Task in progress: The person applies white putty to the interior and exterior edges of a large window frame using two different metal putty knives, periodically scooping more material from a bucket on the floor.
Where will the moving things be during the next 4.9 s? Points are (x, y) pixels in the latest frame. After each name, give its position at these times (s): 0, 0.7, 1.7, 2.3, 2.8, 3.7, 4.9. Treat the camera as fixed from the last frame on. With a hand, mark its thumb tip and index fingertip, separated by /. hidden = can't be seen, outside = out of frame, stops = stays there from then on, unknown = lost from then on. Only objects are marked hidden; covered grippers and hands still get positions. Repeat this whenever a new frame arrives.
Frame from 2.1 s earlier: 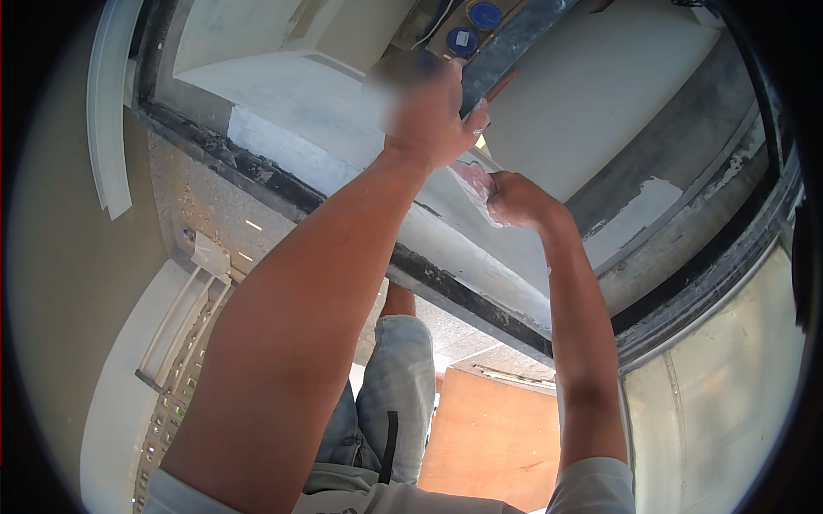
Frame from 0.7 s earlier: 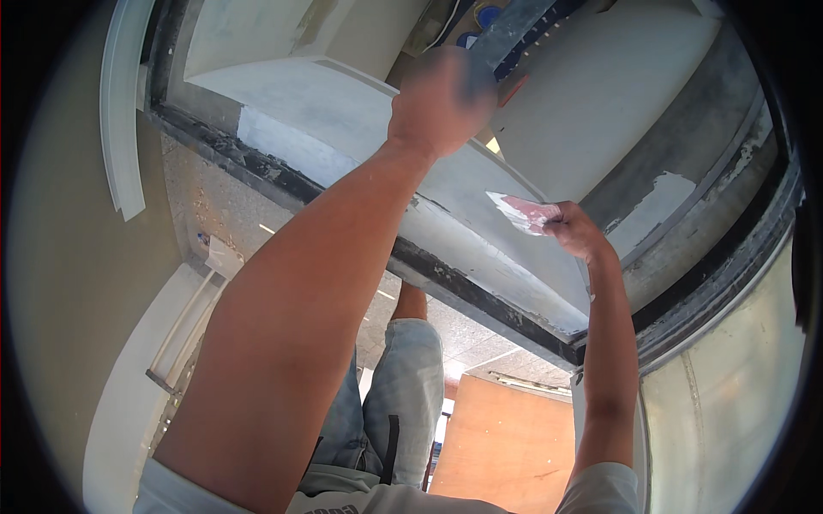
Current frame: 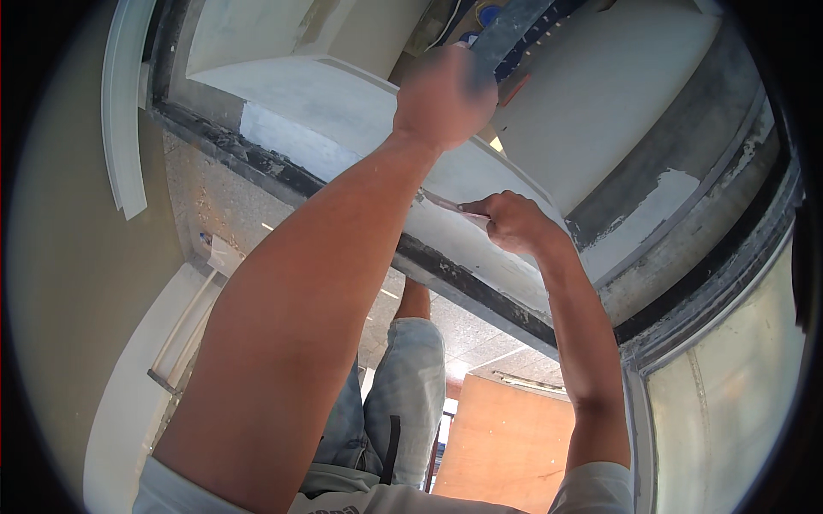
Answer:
wide red putty scraper: (457, 208) (465, 197) (545, 274) (519, 250) (580, 325) (495, 259) (282, 285)
left hand: (487, 91)/(456, 54) (488, 95)/(459, 57) (486, 95)/(457, 56) (489, 92)/(458, 51) (488, 93)/(457, 52) (473, 83)/(448, 49) (210, 199)/(210, 209)
right hand: (502, 225)/(467, 211) (510, 209)/(469, 195) (569, 282)/(546, 265) (549, 262)/(521, 244) (577, 318)/(574, 311) (487, 261)/(494, 254) (272, 307)/(277, 301)

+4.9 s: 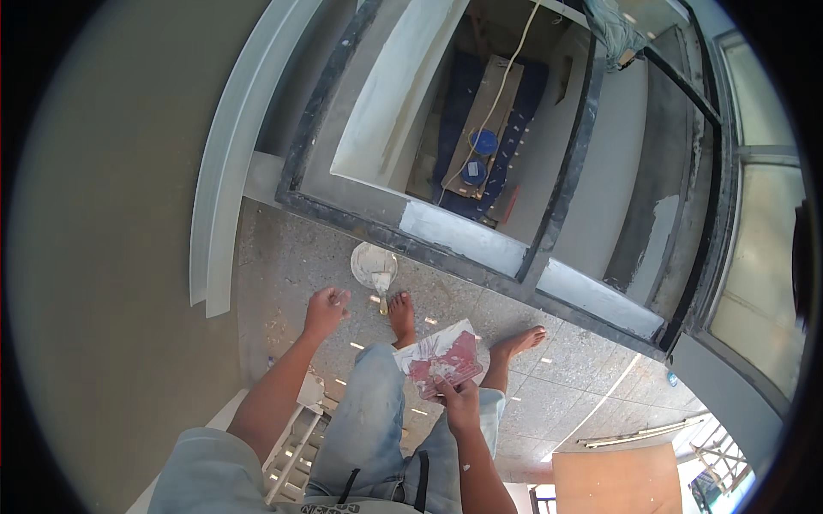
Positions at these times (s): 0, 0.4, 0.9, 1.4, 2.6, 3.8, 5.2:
wide red putty scraper: (441, 359) (392, 372) (361, 360) (336, 356) (341, 319) (357, 310) (302, 298)
left hand: (343, 294)/(339, 305) (361, 377)/(377, 377) (372, 373)/(367, 363) (327, 362)/(328, 361) (353, 294)/(351, 291) (354, 290)/(358, 295) (282, 304)/(287, 297)
right hand: (434, 380)/(433, 377) (403, 390)/(400, 380) (467, 384)/(461, 384) (409, 355)/(416, 354) (384, 305)/(395, 293) (385, 296)/(381, 290) (367, 308)/(383, 297)

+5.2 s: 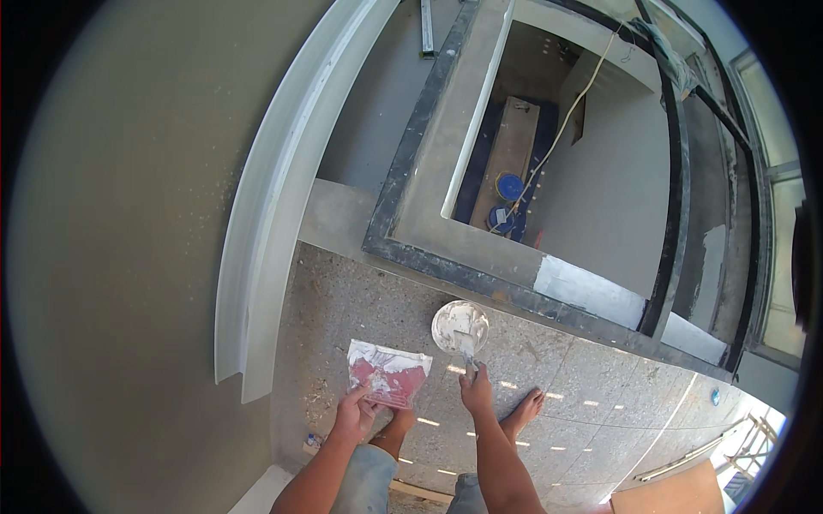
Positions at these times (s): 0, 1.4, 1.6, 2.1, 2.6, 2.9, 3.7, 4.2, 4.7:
wide red putty scraper: (388, 374) (420, 29) (444, 36) (449, 44) (448, 50) (445, 54) (447, 64) (449, 70) (446, 71)
narrow metal putty knife with handle: (468, 353) (458, 321) hidden hidden hidden hidden hidden hidden hidden
left hand: (363, 384)/(367, 373) (423, 29)/(426, 44) (448, 34)/(445, 62) (449, 47)/(446, 81) (445, 52)/(446, 88) (442, 54)/(446, 90) (442, 66)/(446, 101) (444, 74)/(449, 106) (442, 73)/(447, 104)
right hand: (458, 379)/(475, 365) (417, 257)/(395, 245) (450, 205)/(426, 191) (463, 206)/(439, 190) (536, 38)/(542, 29) (485, 129)/(461, 119) (504, 51)/(484, 36) (528, 26)/(503, 5) (522, 15)/(511, 7)

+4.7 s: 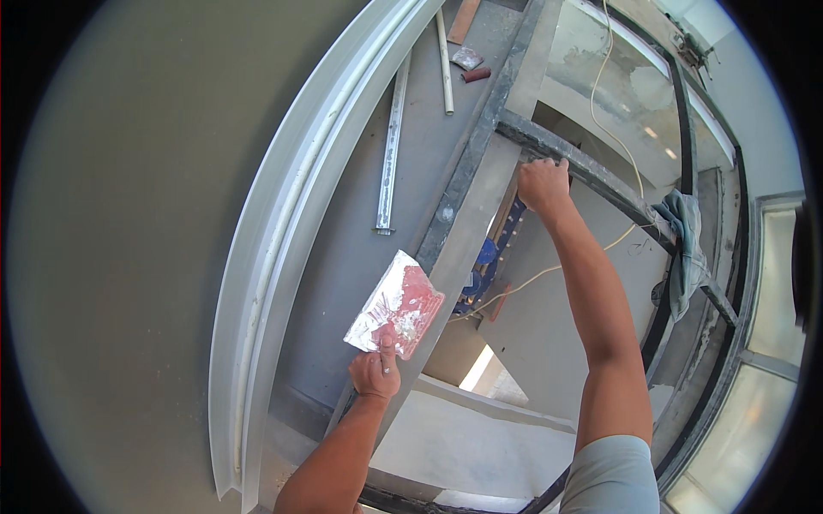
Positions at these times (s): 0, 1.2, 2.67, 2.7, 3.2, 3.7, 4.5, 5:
wide red putty scraper: (395, 306) (401, 300) (401, 290) (398, 290) (393, 288) (399, 287) (403, 278) (439, 409)
left hand: (385, 336)/(390, 349) (390, 334)/(395, 356) (394, 317)/(394, 331) (392, 318)/(391, 331) (391, 315)/(384, 327) (395, 315)/(389, 323) (395, 307)/(390, 315) (408, 412)/(422, 404)
right hand: (527, 182)/(517, 153) (483, 198)/(489, 162) (454, 400)/(472, 378) (450, 404)/(466, 381) (403, 410)/(389, 393) (389, 447)/(372, 438) (492, 411)/(497, 403) (446, 438)/(453, 402)

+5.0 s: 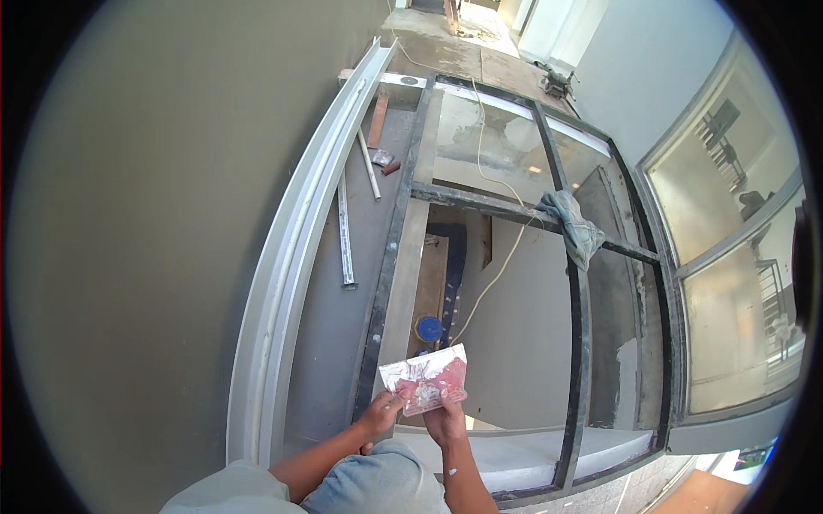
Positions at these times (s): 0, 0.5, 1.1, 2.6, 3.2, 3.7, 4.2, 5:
wide red putty scraper: (426, 379) (485, 326) (434, 257) (432, 265) (423, 353) (428, 214) (438, 235) (421, 383)
left hand: (403, 387)/(412, 388) (392, 303)/(371, 285) (395, 300)/(374, 283) (396, 288)/(374, 286) stops
right hand: (439, 393)/(434, 375) (481, 336)/(488, 325) (449, 274)/(431, 251) (429, 280)/(410, 259) (415, 359)/(396, 341) (439, 223)/(423, 211) (423, 244)/(415, 232) (406, 395)/(393, 373)

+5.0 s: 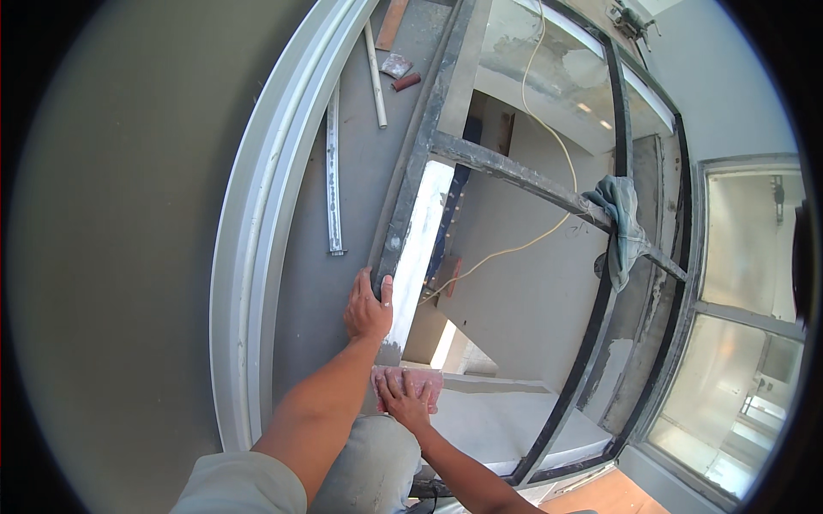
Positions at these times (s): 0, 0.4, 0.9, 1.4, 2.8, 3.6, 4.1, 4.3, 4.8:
wide red putty scraper: (408, 388) (455, 211) (438, 188) (436, 276) (456, 184) (398, 375) (463, 400) (446, 394) (422, 374)
left hand: (386, 279)/(364, 270) (387, 282)/(365, 271) (387, 283)/(364, 272) (385, 280)/(363, 270) (377, 282)/(355, 273) (373, 268)/(345, 258) (371, 257)/(350, 246) (361, 265)/(339, 245) (357, 350)/(336, 327)
right hand: (391, 398)/(380, 373) (468, 234)/(450, 203) (459, 203)/(432, 188) (422, 294)/(404, 273) (462, 196)/(459, 180) (408, 381)/(399, 369) (468, 415)/(476, 392) (438, 409)/(448, 391) (425, 392)/(419, 374)

